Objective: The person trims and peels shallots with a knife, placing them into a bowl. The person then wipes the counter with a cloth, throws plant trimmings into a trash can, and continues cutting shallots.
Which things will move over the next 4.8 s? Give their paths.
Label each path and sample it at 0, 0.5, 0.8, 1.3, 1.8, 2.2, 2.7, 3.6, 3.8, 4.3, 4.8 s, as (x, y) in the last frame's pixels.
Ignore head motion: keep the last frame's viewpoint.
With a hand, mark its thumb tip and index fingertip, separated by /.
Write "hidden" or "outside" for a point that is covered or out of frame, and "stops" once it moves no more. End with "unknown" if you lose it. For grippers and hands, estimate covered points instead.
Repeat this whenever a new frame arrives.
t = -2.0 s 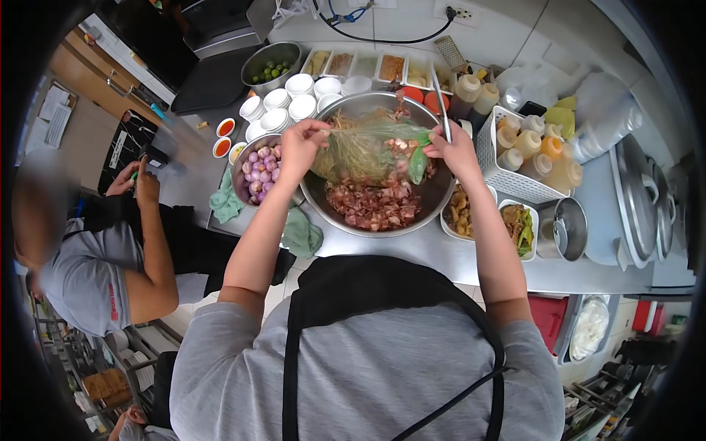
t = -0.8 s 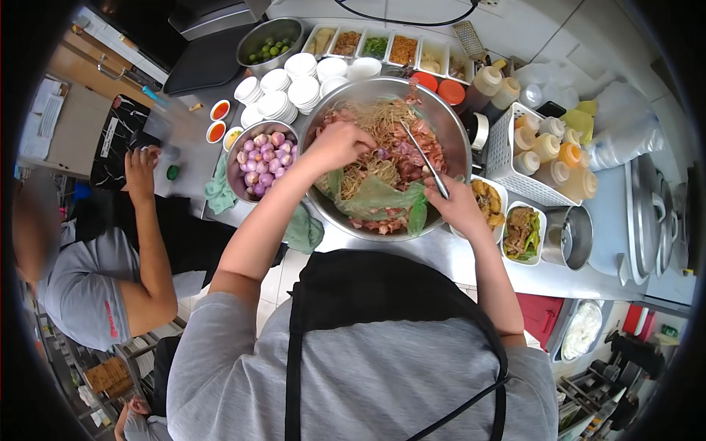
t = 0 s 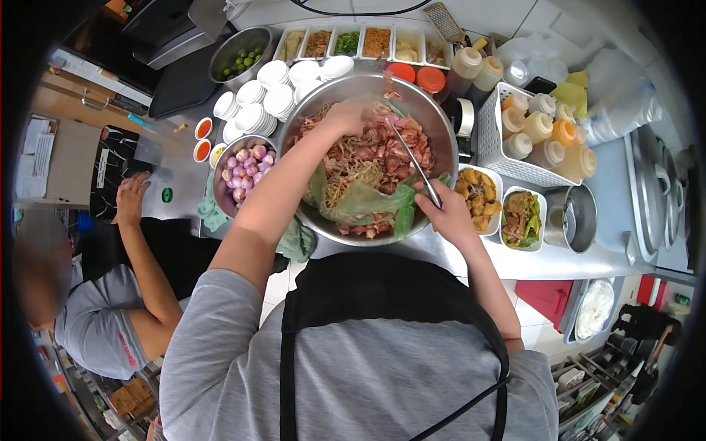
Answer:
kitchen knife: (417, 165) (417, 165) (421, 167) (422, 166) (423, 165) (426, 164) (402, 167) (401, 148) (408, 162) (369, 196) (387, 178)
small shallot: hidden hidden hidden hidden hidden hidden (359, 132) (365, 143) (363, 157) (363, 183) (361, 190)
left hand: (359, 136)/(366, 116) (339, 123)/(355, 113) (359, 122)/(377, 108) (336, 100)/(352, 92) (350, 134)/(370, 137) (357, 117)/(370, 101) (365, 142)/(362, 129) (363, 157)/(363, 136) (360, 169)/(360, 143) (363, 195)/(358, 171) (359, 201)/(351, 170)
right hand: (421, 199)/(422, 191) (420, 196)/(421, 187) (423, 198)/(424, 189) (422, 196)/(423, 187) (423, 197)/(423, 189) (423, 195)/(423, 184) (414, 187)/(408, 169) (408, 174)/(406, 148) (417, 189)/(416, 155) (387, 214)/(378, 180) (398, 194)/(390, 167)

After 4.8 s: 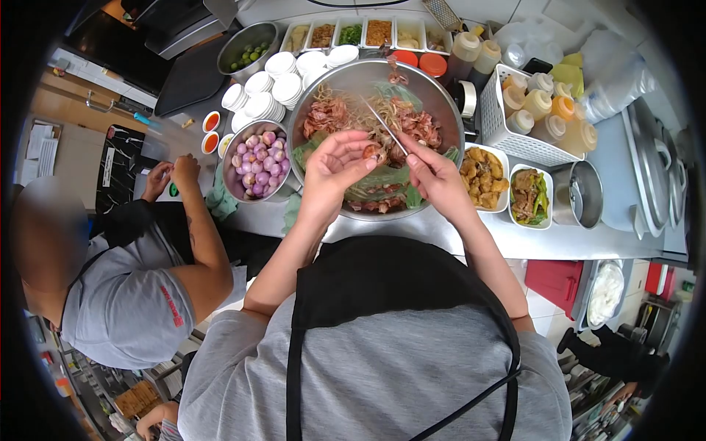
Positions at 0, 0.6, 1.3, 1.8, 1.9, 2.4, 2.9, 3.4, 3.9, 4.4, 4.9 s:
kitchen knife: (398, 144) (385, 149) (407, 130) (395, 144) (389, 145) (380, 148) (380, 145) (395, 145) (414, 141) (401, 142) (409, 140)
small shallot: (374, 153) (373, 145) (377, 144) (374, 141) (374, 141) (371, 141) (378, 150) (383, 140) (381, 141) (385, 138) (387, 140)
left hand: (373, 163)/(364, 135) (369, 152)/(369, 131) (369, 148)/(372, 127) (367, 146)/(370, 124) (366, 146)/(369, 124) (368, 150)/(366, 128) (374, 159)/(372, 137) (381, 147)/(377, 123) (371, 141)/(379, 122) (382, 143)/(386, 125) (378, 144)/(385, 128)
right hand: (410, 159)/(401, 135) (406, 169)/(394, 138) (420, 150)/(409, 129) (408, 169)/(396, 136) (405, 171)/(393, 138) (396, 174)/(390, 141) (394, 167)/(392, 148) (406, 167)/(398, 139) (423, 152)/(409, 134) (417, 159)/(406, 130) (422, 161)/(409, 135)

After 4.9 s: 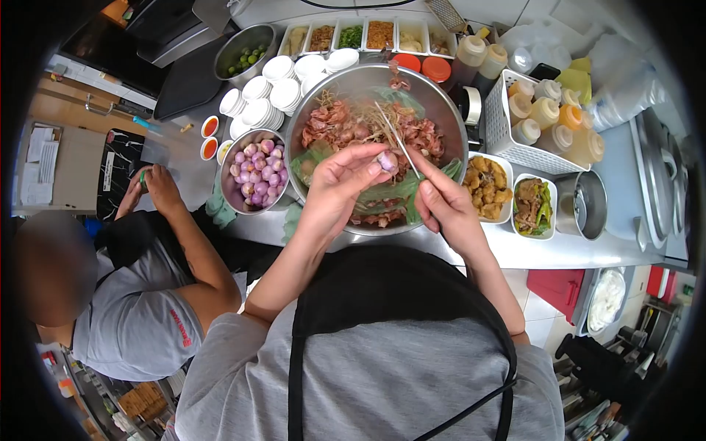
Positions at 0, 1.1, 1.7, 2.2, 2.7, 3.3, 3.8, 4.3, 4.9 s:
kitchen knife: (409, 160) (412, 158) (400, 164) (407, 167) (415, 162) (393, 168) (410, 155) stops
left hand: (376, 166)/(384, 147) (373, 165)/(383, 142) (376, 164)/(382, 140) (378, 166)/(386, 147) (377, 165)/(382, 142) (381, 170)/(374, 137) (386, 169)/(381, 133) stops
right hand: (422, 184)/(409, 154) (423, 182)/(416, 149) (418, 185)/(404, 153) (418, 184)/(407, 156) (423, 174)/(416, 150) (410, 195)/(398, 159) (421, 183)/(409, 152) stops

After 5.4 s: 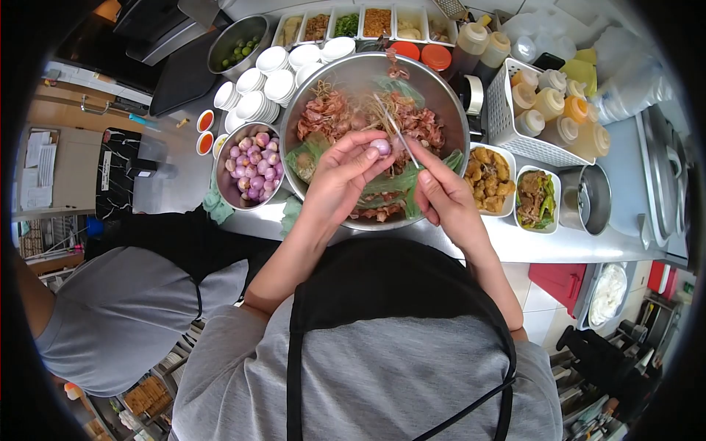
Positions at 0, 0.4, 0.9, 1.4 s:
kitchen knife: (408, 151) (419, 140) (393, 133) (386, 134)
small shallot: (379, 148) (248, 140) hidden hidden
left hand: (372, 150)/(383, 134) (252, 144)/(248, 129) (160, 43)/(152, 35) (172, 23)/(165, 17)
right hand: (422, 176)/(409, 146) (428, 159)/(420, 132) (410, 163)/(397, 117) (404, 163)/(395, 120)

